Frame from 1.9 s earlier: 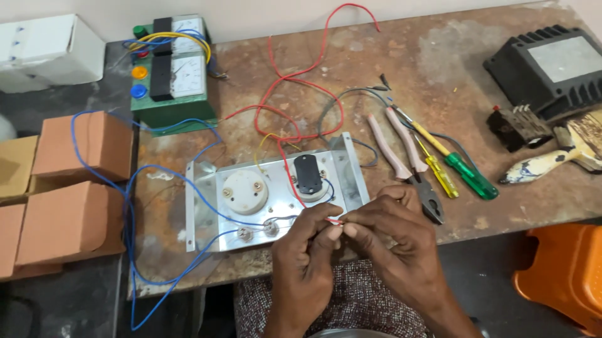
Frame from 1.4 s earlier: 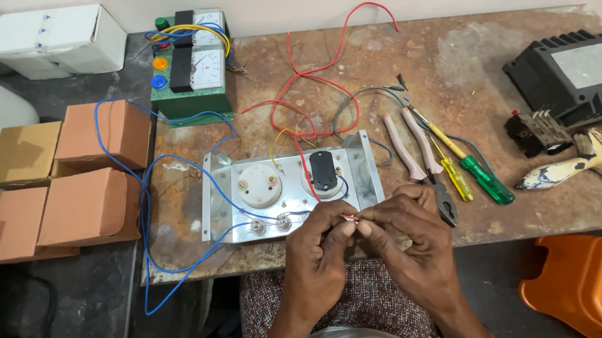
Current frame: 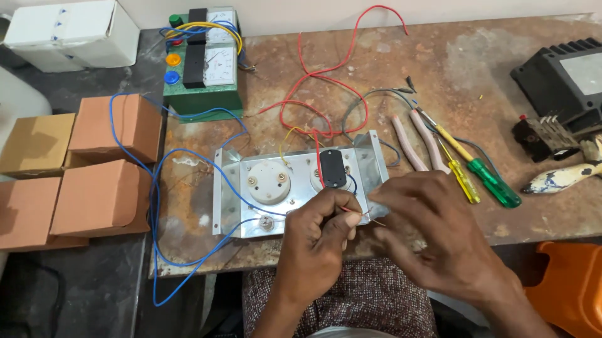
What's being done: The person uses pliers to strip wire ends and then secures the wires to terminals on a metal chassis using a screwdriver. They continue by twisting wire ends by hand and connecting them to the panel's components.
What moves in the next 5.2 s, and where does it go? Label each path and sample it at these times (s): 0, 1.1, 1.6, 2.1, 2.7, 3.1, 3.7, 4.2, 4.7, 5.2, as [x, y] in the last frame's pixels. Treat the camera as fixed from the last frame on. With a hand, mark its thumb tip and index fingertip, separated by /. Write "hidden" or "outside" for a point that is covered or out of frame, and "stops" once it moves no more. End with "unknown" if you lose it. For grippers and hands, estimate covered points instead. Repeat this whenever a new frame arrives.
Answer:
pink-handled pliers: [431, 161] [431, 161] [431, 161] [431, 161] [431, 161] [431, 161] [435, 174] [562, 85] [474, 82] [431, 141]
red wire: [317, 148] [302, 147] [296, 157] [300, 156] [299, 155] [305, 147] [315, 133] [311, 129] [293, 117] [296, 110]
left hand: [356, 215]/[361, 217] [356, 212]/[360, 212] [355, 213]/[355, 219] [362, 215]/[363, 219] [362, 213]/[364, 216] [372, 199]/[376, 198] [384, 170]/[392, 161] [380, 159]/[383, 158] [361, 134]/[364, 138] [373, 111]/[376, 112]
right hand: [379, 231]/[377, 192] [370, 225]/[373, 199] [389, 210]/[378, 236] [379, 217]/[384, 209] [387, 220]/[386, 203] [410, 186]/[408, 218] [431, 201]/[461, 200] [553, 97]/[544, 95] [433, 131]/[426, 104] [431, 189]/[398, 162]

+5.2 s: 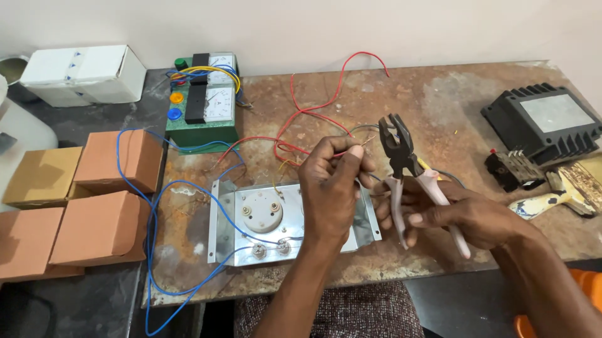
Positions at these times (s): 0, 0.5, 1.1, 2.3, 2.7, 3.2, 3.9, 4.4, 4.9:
pink-handled pliers: [411, 176] [441, 154] [409, 191] [397, 181] [398, 183] stops
red wire: [289, 146] [287, 149] [289, 155] [291, 159] stops
left hand: [358, 148]/[361, 149] [353, 150]/[357, 146] [351, 150]/[356, 146] [361, 161]/[367, 162] [360, 162]/[367, 165] [358, 160]/[369, 165] [361, 167]/[371, 166] stops
right hand: [414, 219]/[384, 194] [437, 171]/[423, 159] [410, 196]/[402, 214] [398, 199]/[386, 166] [394, 202]/[402, 198] [393, 203]/[402, 198] [397, 206]/[399, 190] [401, 210]/[396, 182] [397, 207]/[390, 181]

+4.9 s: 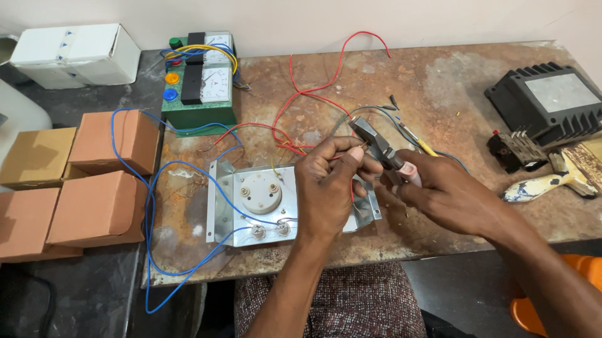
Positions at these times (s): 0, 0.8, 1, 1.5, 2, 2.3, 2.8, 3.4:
red wire: [291, 143] [291, 144] [292, 143] [292, 143] [293, 143] [293, 143] [293, 140] [290, 124]
right hand: [396, 190]/[390, 164] [387, 186]/[398, 171] [383, 182]/[393, 174] [386, 189]/[390, 173] [386, 187]/[389, 172] [388, 187]/[390, 176] [380, 181]/[401, 176] [381, 184]/[397, 198]

